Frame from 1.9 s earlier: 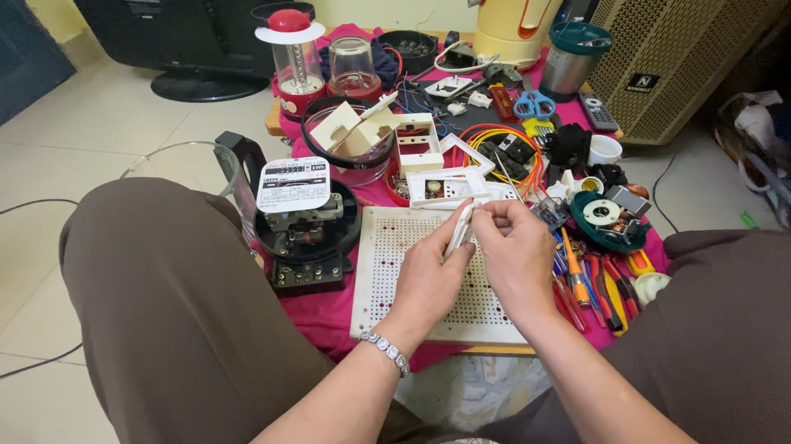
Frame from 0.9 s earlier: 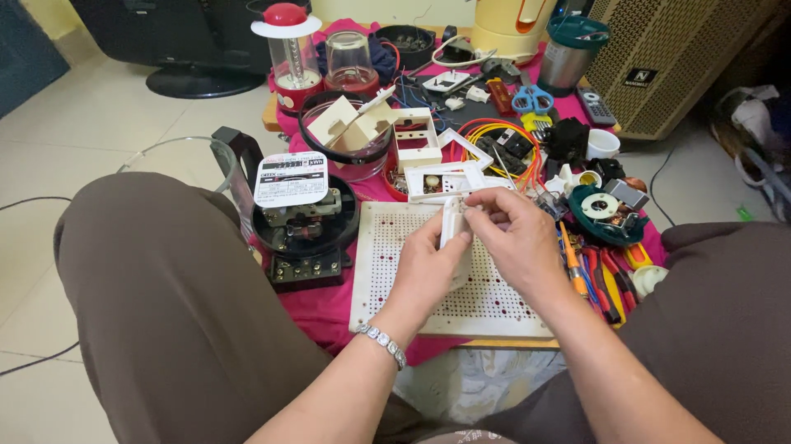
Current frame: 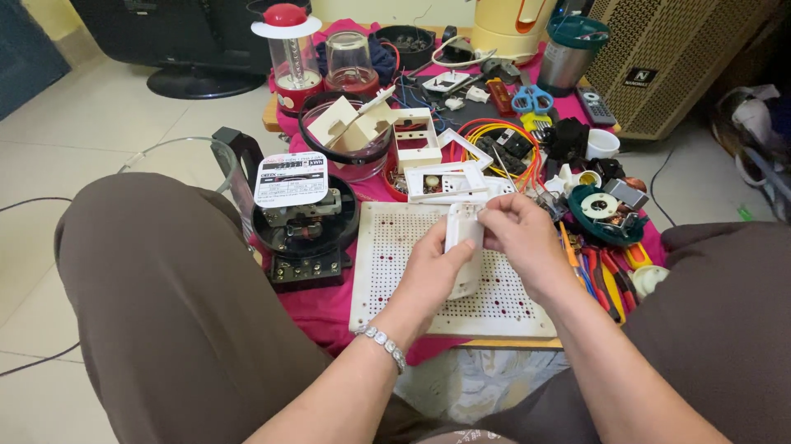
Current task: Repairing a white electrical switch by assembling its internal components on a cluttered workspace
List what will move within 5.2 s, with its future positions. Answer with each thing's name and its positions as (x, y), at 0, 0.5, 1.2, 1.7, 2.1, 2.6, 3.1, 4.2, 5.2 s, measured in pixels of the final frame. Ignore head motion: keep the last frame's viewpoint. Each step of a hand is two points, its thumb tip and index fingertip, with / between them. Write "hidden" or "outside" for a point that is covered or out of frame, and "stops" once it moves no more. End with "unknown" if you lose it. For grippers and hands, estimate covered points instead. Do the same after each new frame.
white electrical switch plate: (465, 249) (482, 259) (465, 243) (461, 246) (469, 245) stops
left hand: (471, 242)/(465, 224) (474, 241)/(474, 241) (452, 249)/(445, 226) (454, 251)/(448, 227) (456, 254)/(453, 225) (456, 253)/(453, 225) (457, 251)/(455, 222) (457, 254)/(455, 229) (457, 251)/(454, 229)
right hand: (479, 214)/(481, 210) (460, 227)/(464, 218) (485, 225)/(483, 218) (459, 230)/(458, 224) (479, 219)/(474, 211) (484, 228)/(477, 215) (486, 219)/(490, 205) (473, 218)/(470, 216) (484, 216)/(484, 213)

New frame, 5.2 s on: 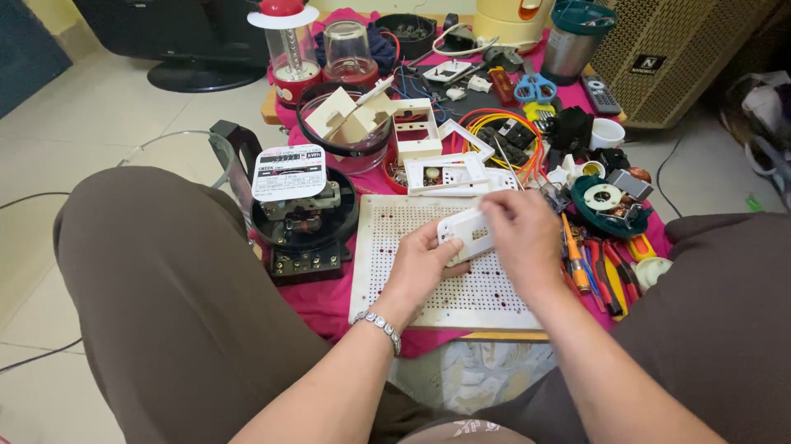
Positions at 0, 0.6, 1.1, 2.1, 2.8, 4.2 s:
white electrical switch plate: (473, 234) (471, 234) (464, 238) (452, 222) (483, 231) (462, 213)
left hand: (458, 244)/(455, 221) (450, 236)/(450, 223) (439, 226)/(450, 225) (437, 225)/(429, 216) (474, 239)/(473, 224) (458, 235)/(476, 183)
right hand: (485, 209)/(485, 205) (490, 208)/(492, 204) (463, 219)/(464, 213) (481, 224)/(487, 223) (503, 201)/(497, 193) (480, 206)/(482, 203)

